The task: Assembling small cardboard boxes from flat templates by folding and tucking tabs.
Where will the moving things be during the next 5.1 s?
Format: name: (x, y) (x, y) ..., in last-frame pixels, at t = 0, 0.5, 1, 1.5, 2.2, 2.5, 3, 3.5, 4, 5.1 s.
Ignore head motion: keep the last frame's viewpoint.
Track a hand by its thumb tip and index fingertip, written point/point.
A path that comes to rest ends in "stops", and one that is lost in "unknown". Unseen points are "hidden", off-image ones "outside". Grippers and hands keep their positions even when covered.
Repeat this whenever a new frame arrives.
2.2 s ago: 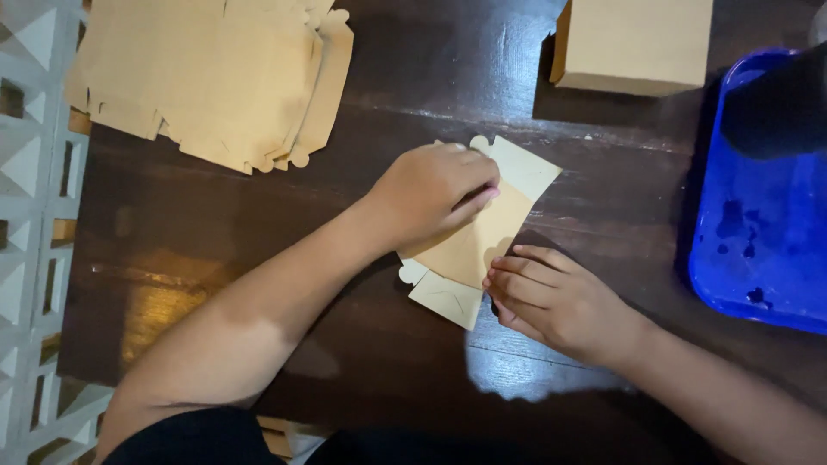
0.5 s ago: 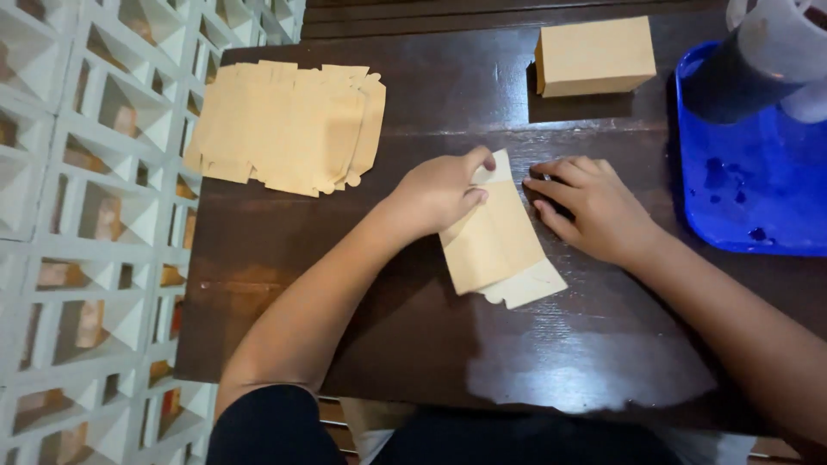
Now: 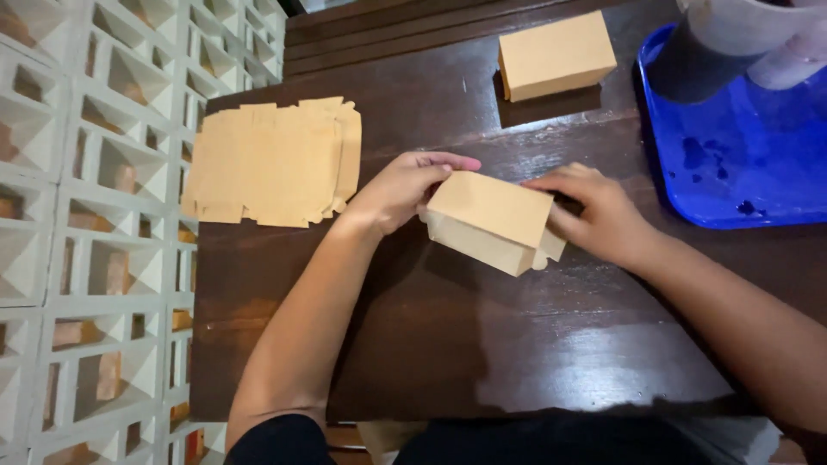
partly folded cardboard box template: (491, 222) (504, 195) (490, 185) (474, 199) (480, 203) (478, 206) stops
left hand: (450, 169)/(476, 161) (468, 168)/(462, 173) (444, 165)/(432, 190) (475, 185)/(474, 187) (504, 216)/(501, 183) stops
right hand: (540, 206)/(527, 187) (559, 182)/(557, 157) (544, 205)/(544, 163) (521, 244)/(516, 218) (521, 281)/(531, 196) (513, 264)/(524, 186) (529, 268)/(532, 203) (527, 251)/(525, 197) (522, 241)/(523, 189) (518, 230)/(520, 188)

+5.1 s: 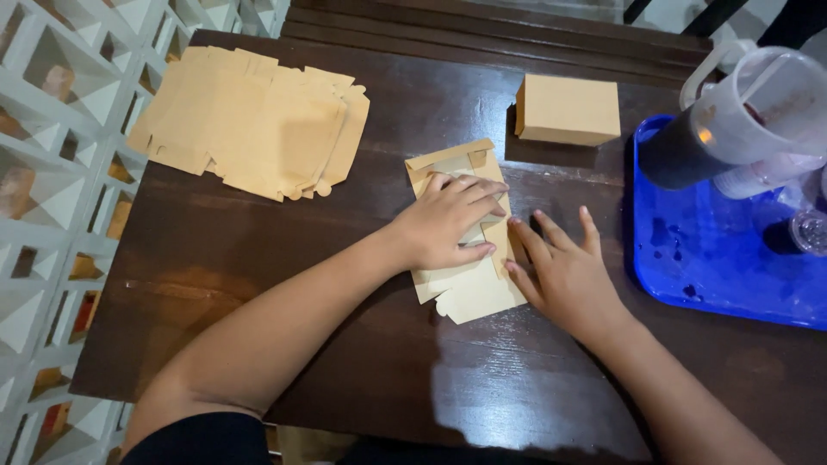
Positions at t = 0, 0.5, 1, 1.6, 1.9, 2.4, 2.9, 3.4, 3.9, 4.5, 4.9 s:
right hand: (503, 265)/(513, 225) (506, 301)/(521, 251) (496, 291)/(516, 225) (493, 310)/(517, 238) (494, 302)/(516, 234) (493, 306)/(517, 239) (499, 295)/(516, 236) (494, 306)/(519, 238) (496, 292)/(519, 233) (497, 312)/(526, 254) (496, 305)/(518, 238)

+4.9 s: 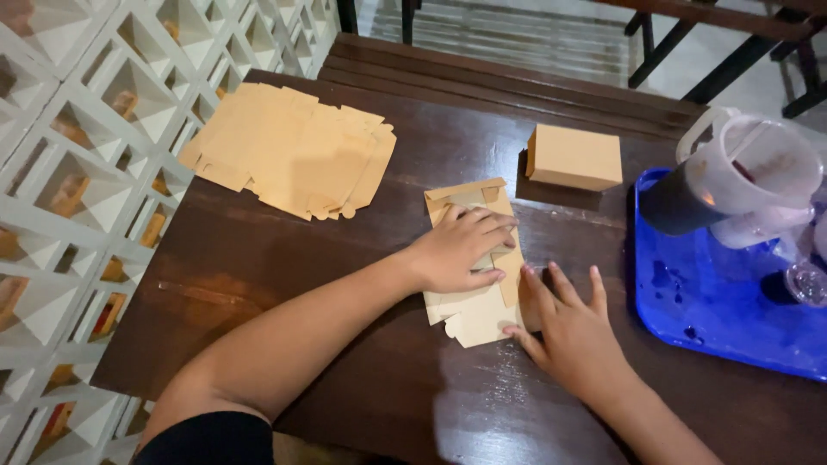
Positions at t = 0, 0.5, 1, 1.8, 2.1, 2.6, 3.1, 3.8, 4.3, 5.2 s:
right hand: (504, 333)/(527, 270) (504, 357)/(537, 294) (498, 318)/(524, 261) (505, 323)/(529, 269) (503, 317)/(524, 257) (502, 348)/(531, 282) (505, 324)/(527, 268) (505, 317)/(526, 264) (513, 320)/(530, 276) (499, 352)/(533, 279)

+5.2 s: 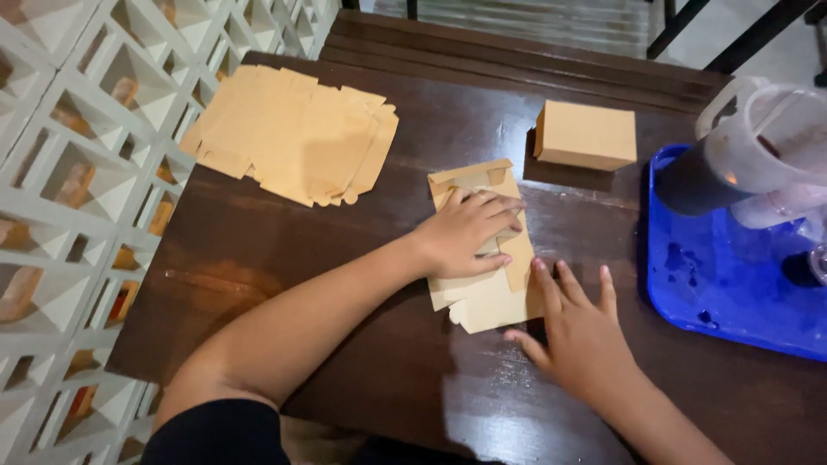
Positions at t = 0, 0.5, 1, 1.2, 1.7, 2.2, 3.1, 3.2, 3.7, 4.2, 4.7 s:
right hand: (504, 337)/(539, 263) (514, 330)/(540, 266) (509, 304)/(535, 249) (511, 312)/(536, 256) (508, 297)/(532, 240) (514, 310)/(535, 253) (513, 304)/(536, 247) (514, 311)/(537, 257) (514, 330)/(539, 267) (508, 305)/(532, 247) (513, 347)/(543, 279)

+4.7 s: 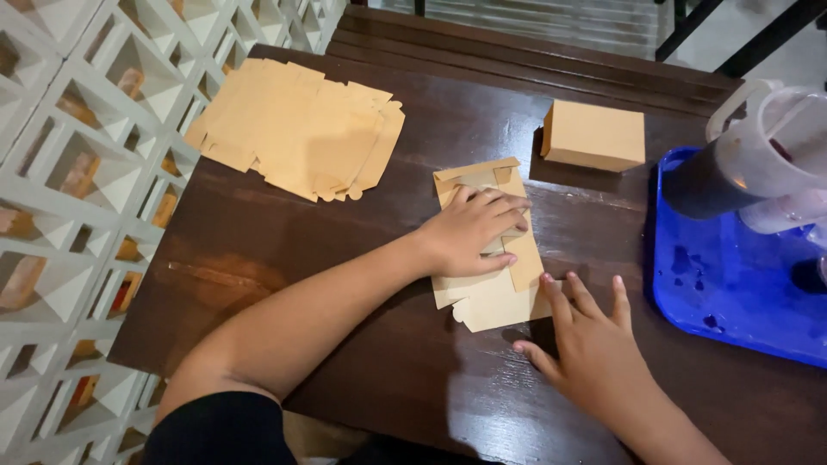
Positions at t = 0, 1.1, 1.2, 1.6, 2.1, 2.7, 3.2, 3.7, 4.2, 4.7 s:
left hand: (513, 261)/(522, 231) (514, 259)/(526, 242) (513, 256)/(529, 247) (512, 249)/(519, 255) (502, 224)/(513, 256) (510, 256)/(517, 246) (506, 267)/(518, 245) (515, 225)/(520, 228) (512, 238)/(516, 232) (508, 246)/(528, 216)
right hand: (516, 347)/(548, 280) (522, 322)/(547, 276) (522, 318)/(533, 290) (449, 379)/(440, 322) (458, 354)/(465, 302) (474, 341)/(479, 288) (469, 343)/(467, 292) (447, 326)/(461, 265) (453, 347)/(466, 274) (460, 343)/(465, 273)

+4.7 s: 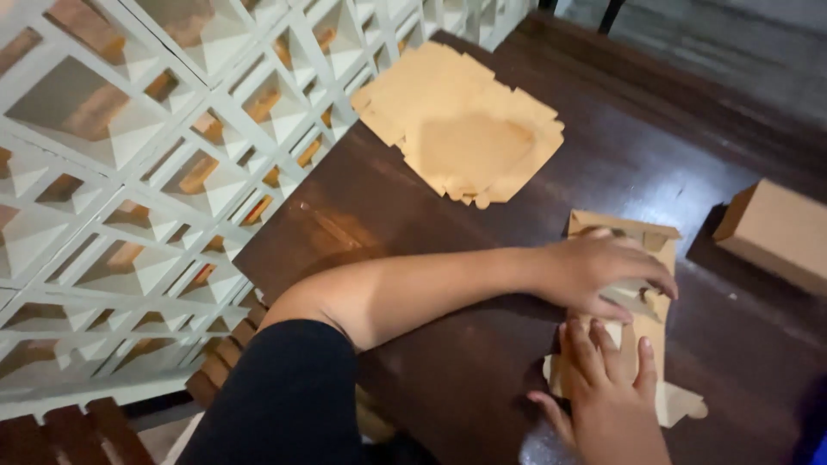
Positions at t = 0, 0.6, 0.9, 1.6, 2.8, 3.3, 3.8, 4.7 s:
left hand: (629, 320)/(671, 299) (634, 315)/(651, 311) (630, 316)/(647, 316) stops
right hand: (530, 394)/(566, 326) (515, 400)/(556, 336) (512, 397)/(565, 342) (519, 386)/(560, 335) (510, 402)/(563, 331) (523, 386)/(566, 325) (510, 401)/(563, 327) (500, 416)/(562, 345)

